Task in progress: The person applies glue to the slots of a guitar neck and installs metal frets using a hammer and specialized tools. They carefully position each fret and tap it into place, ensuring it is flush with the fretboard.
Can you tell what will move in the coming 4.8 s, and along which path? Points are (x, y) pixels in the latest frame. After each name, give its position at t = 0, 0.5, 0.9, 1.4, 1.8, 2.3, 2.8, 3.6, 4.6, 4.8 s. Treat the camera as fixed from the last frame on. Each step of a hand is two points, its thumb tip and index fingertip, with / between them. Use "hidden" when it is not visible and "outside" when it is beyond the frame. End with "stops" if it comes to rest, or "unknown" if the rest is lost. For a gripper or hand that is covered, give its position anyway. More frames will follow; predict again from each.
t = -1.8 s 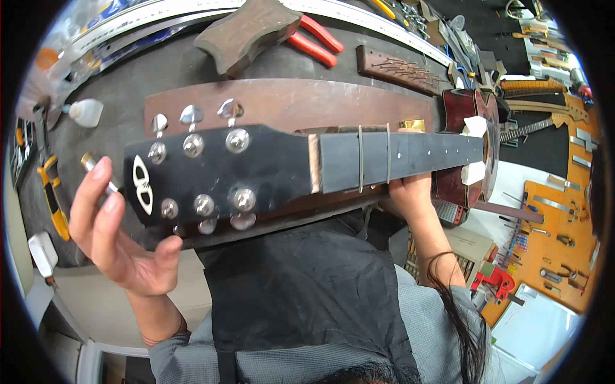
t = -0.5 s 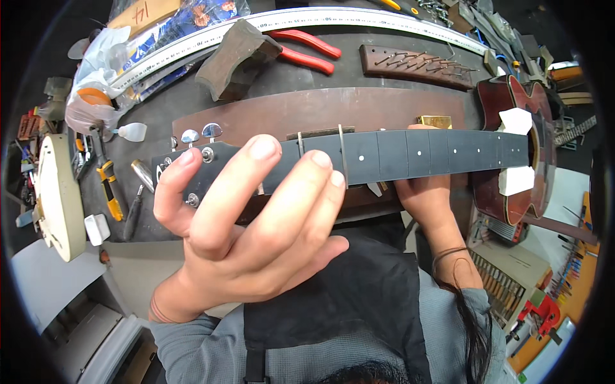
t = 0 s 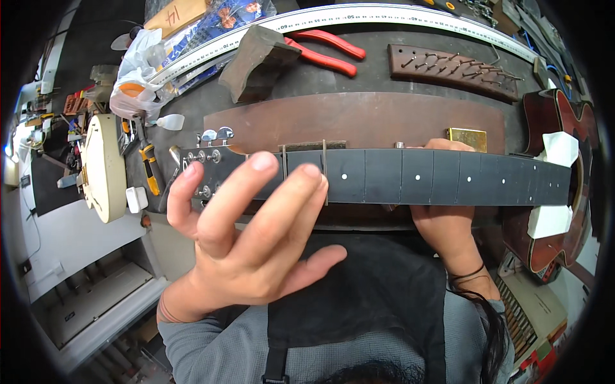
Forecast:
acoustic guitar with black fretboard: (423, 178) (418, 174) (403, 172) (396, 181) (389, 160) (416, 143) stops
black-handled fret hammer: (176, 168) (176, 168) (176, 168) (176, 168) (176, 168) (175, 172) (154, 130) (341, 189) (371, 215) (360, 182)
steel fret setter with blue grip: (399, 145) (399, 145) (399, 145) (399, 145) (409, 184) (419, 261) (335, 144) hidden hidden hidden
left hand: (337, 249)/(308, 185) (343, 249)/(324, 217) (333, 214)/(294, 164) (299, 210)/(317, 216) (170, 200)/(159, 195) (172, 172)/(170, 166) (129, 168)/(84, 111) (237, 186)/(301, 109) (237, 245)/(329, 203) (244, 235)/(336, 195)
right hand: (412, 178)/(418, 159) (411, 183)/(417, 154) (409, 194)/(417, 156) (418, 192)/(420, 157) (417, 185)/(418, 168) (434, 259)/(431, 247) (361, 148)/(353, 131) (368, 170)/(360, 149) (372, 197)/(364, 180) (372, 199)/(357, 173)

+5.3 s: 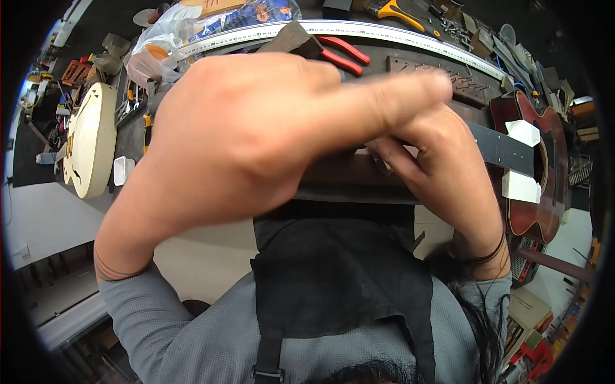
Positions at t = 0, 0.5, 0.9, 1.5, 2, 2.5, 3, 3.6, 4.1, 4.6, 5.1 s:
acoustic guitar with black fretboard: (490, 147) (490, 147) (490, 147) (490, 147) (490, 147) (490, 147) (490, 147) (490, 147) (407, 132) (413, 137) (422, 154)
black-handled fret hammer: (367, 57) (345, 31) (203, 39) (218, 23) (236, 31) (450, 53) (401, 56) (161, 148) (181, 146) stops
steel fret setter with blue grip: hidden (383, 137) hidden hidden hidden hidden hidden (412, 189) (413, 159) stops
left hand: (322, 115)/(402, 60) (315, 37)/outside (372, 67)/(424, 25) (358, 66)/(408, 30) (361, 65)/(411, 35) (359, 47)/(408, 21) (340, 50)/(392, 31) (159, 157)/(154, 136) (299, 156)/(296, 93) (332, 152)/(325, 94) (336, 162)/(322, 91)
right hand: (389, 144)/(377, 123) (394, 148)/(396, 126) (379, 161)/(383, 128) (375, 156)/(377, 118) (381, 156)/(384, 113) (394, 159)/(404, 117) (368, 149)/(385, 105) (414, 206)/(422, 188) (433, 167)/(435, 159) (436, 184)/(439, 162) (428, 193)/(429, 168)

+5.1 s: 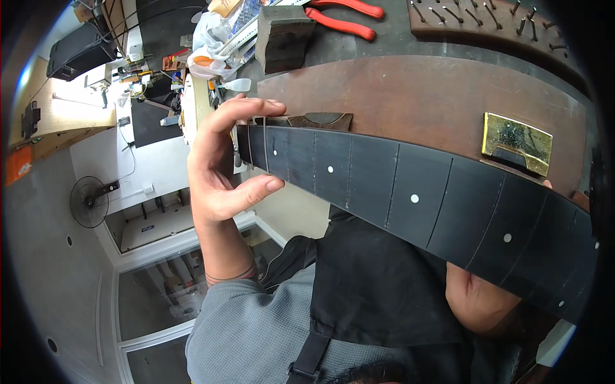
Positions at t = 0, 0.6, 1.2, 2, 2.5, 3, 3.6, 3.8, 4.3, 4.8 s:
acoustic guitar with black fretboard: (414, 197) (415, 199) (416, 201) (381, 166) (373, 168) stops
small white glue bottle: (237, 85) (237, 85) (237, 85) (237, 85) (243, 82) (187, 122) (238, 169) (250, 172) (259, 172) (262, 170)
left hand: (282, 187)/(263, 107) (269, 188)/(256, 115) (269, 181)/(261, 115) (176, 149)/(156, 129) (249, 80)/(235, 76) (196, 118)/(195, 106) (255, 185)/(216, 157) (267, 185)/(226, 159) (269, 182)/(233, 159) (272, 179)/(235, 158)
right hand: (482, 238)/(493, 201) (483, 230)/(494, 192) (483, 224)/(491, 186) (483, 234)/(484, 198) (407, 279)/(392, 277) (452, 227)/(458, 207) (457, 226)/(462, 208) (456, 225)/(459, 210) stops

